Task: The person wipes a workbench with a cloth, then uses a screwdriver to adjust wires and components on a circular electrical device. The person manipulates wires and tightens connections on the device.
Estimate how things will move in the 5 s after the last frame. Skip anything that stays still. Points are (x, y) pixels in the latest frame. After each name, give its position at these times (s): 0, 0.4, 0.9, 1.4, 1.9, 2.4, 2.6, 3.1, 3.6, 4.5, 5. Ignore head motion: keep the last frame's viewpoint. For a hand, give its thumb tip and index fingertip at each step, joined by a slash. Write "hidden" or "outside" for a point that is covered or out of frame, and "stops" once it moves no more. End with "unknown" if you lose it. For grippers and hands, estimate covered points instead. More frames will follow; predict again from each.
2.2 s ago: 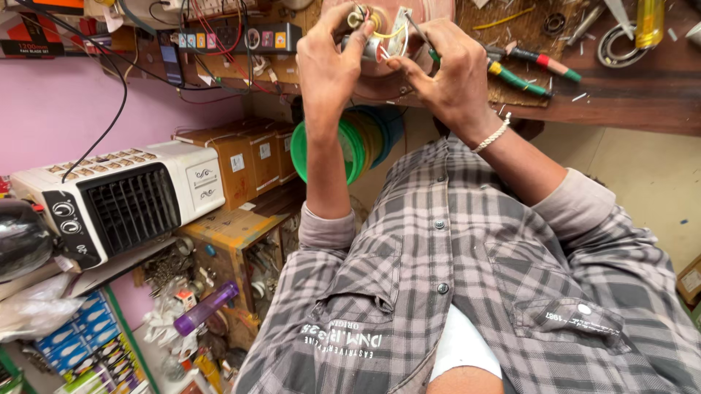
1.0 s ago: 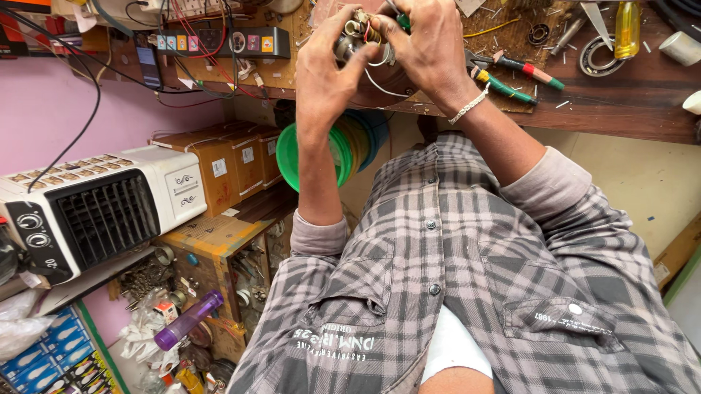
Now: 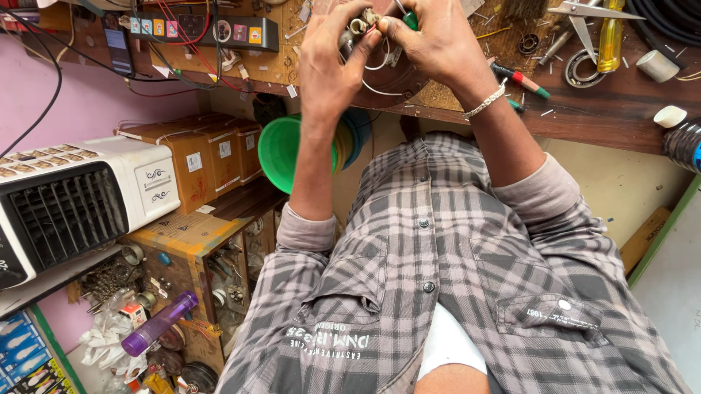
green-handled screwdriver: (409, 17) (405, 8) (465, 18) (524, 28) outside outside outside outside outside outside outside
round brown fan motor with wires: (375, 46) (370, 45) (374, 37) (380, 36) (387, 29) (385, 27) (385, 26) (382, 25) (386, 27) (381, 30) (381, 28)
left hand: (381, 31)/(367, 3) (364, 34)/(348, 5) (358, 34)/(352, 7) (361, 26)/(356, 3) (364, 27)/outside (362, 25)/outside (361, 26)/outside (361, 26)/outside (361, 27)/outside (357, 32)/(365, 2) (359, 32)/(366, 3)
right hand: (380, 21)/(382, 17) (379, 21)/(390, 26) outside (507, 48)/(532, 1) outside outside outside outside outside unknown

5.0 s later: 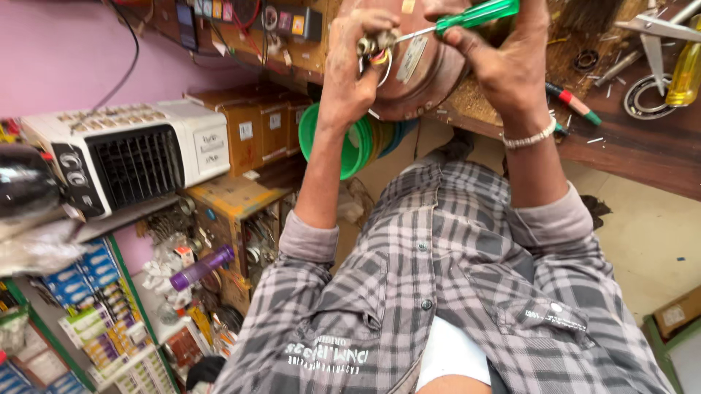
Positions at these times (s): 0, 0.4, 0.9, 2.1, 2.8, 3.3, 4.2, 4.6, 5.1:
green-handled screwdriver: (458, 22) (465, 28) (461, 28) (459, 13) (460, 21) (464, 29) (485, 23) (478, 22) (472, 22)
left hand: (381, 55)/(388, 31) (382, 57)/(391, 30) (384, 61)/(396, 30) (380, 58)/(391, 28) (386, 58)/(396, 31) (391, 56)/(388, 35) (394, 55)/(402, 17) (385, 56)/(404, 24) (388, 55)/(402, 24)
right hand: (450, 26)/outside (451, 36)/outside (453, 28)/outside (442, 14)/outside (450, 17)/outside (456, 20)/(495, 3) (484, 11)/(511, 8) (476, 10)/(506, 12) (467, 23)/(499, 4)

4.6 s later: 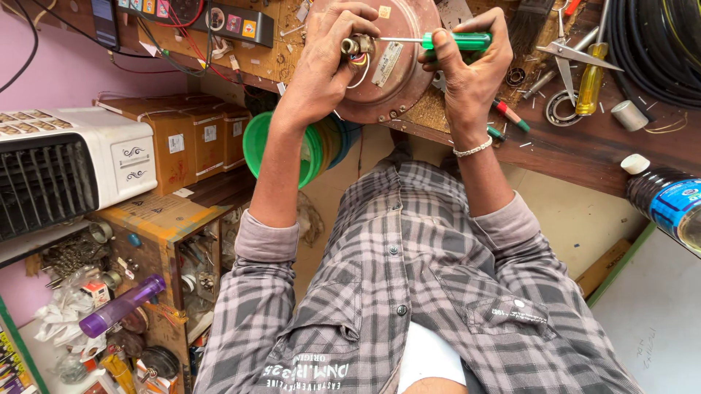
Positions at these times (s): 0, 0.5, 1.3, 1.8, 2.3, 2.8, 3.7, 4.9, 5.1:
green-handled screwdriver: (438, 42) (436, 41) (436, 35) (430, 38) (422, 90) (412, 100) (434, 102) (423, 154) (421, 163)
round brown fan motor with wires: (376, 57) (375, 59) (374, 63) (369, 65) (367, 68) (372, 72) (368, 89) (351, 90) (351, 90)
white cylindrical capacitor: hidden hidden hidden hidden (330, 72) (337, 67) hidden (323, 86) (323, 86)
left hand: (351, 66)/(373, 37) (354, 66)/(371, 37) (357, 69)/(371, 44) (353, 76)/(367, 41) (368, 87)/(361, 78) (363, 82)/(360, 68) (353, 80)/(343, 75) (367, 127)/(362, 118) (357, 125)/(356, 119)
right hand: (438, 31)/(461, 36) (433, 41)/(459, 27) (419, 31)/outside (433, 30)/outside (405, 88)/(393, 66) (383, 100)/(375, 62) (406, 88)/(417, 88) (427, 155)/(434, 143) (389, 151)/(399, 135)

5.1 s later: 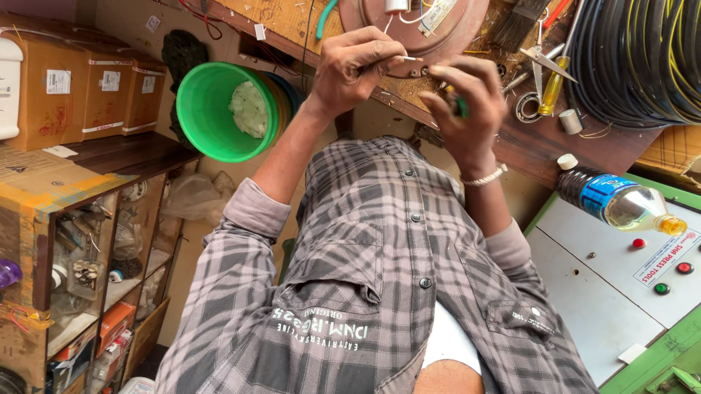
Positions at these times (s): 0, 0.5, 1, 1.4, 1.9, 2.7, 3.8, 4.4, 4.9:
green-handled screwdriver: (460, 106) (460, 78) (460, 51) (464, 54) (466, 48) (458, 49) (467, 46) (464, 42) (470, 51)
round brown fan motor with wires: (414, 20) (414, 20) (414, 20) (424, 2) (424, 11) (413, 15) (408, 31) (416, 17) (411, 8)
left hand: (399, 59)/(401, 50) (405, 60)/(408, 49) (419, 33)/(425, 14) (429, 21)/outside (427, 31)/(433, 8) (426, 35)/(415, 25) (423, 19)/(412, 10) (411, 36)/(430, 10) (423, 15)/(434, 7)
right hand: (428, 90)/(445, 74) (447, 57)/(449, 55) (435, 21)/(445, 23) (446, 23)/(455, 21) (446, 18)/(455, 18) (429, 29)/(445, 28) (437, 24)/(442, 12) (437, 29)/(440, 32) (438, 22)/(451, 14)

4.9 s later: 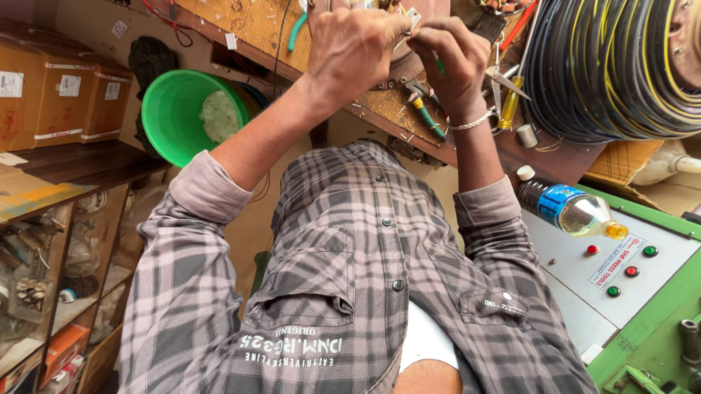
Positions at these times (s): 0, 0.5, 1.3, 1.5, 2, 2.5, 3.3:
green-handled screwdriver: (440, 66) (451, 54) (440, 64) (437, 67) (436, 67) (448, 60) (461, 55)
round brown fan motor with wires: (383, 24) (383, 12) outside outside (394, 8) (394, 21) (398, 21)
left hand: (396, 31)/(406, 24) (395, 33)/(408, 17) (401, 32)/(418, 16) (404, 37)/(423, 15) (407, 35)/(414, 30) (405, 34)/(412, 21) (418, 34)/(422, 14)
right hand: (410, 38)/(422, 31) (412, 39)/(431, 19) (418, 37)/(426, 28) (427, 27)/(418, 38) (427, 27)/(430, 21) (418, 32)/(427, 24) (426, 30)/(430, 24)

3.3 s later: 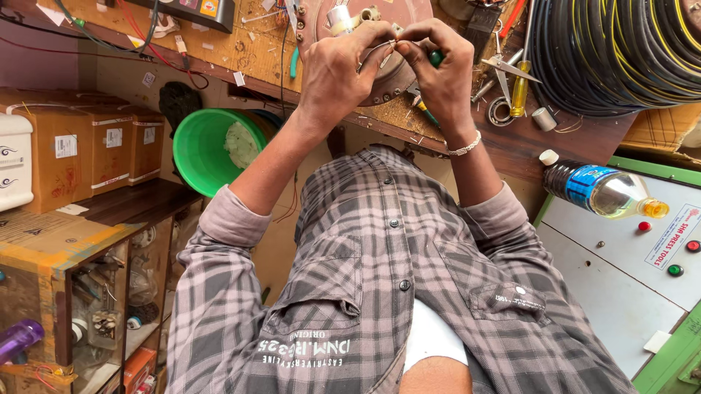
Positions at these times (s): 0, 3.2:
round brown fan motor with wires: (367, 38) (362, 52)
left hand: (389, 46)/(388, 28) (346, 26)/outside

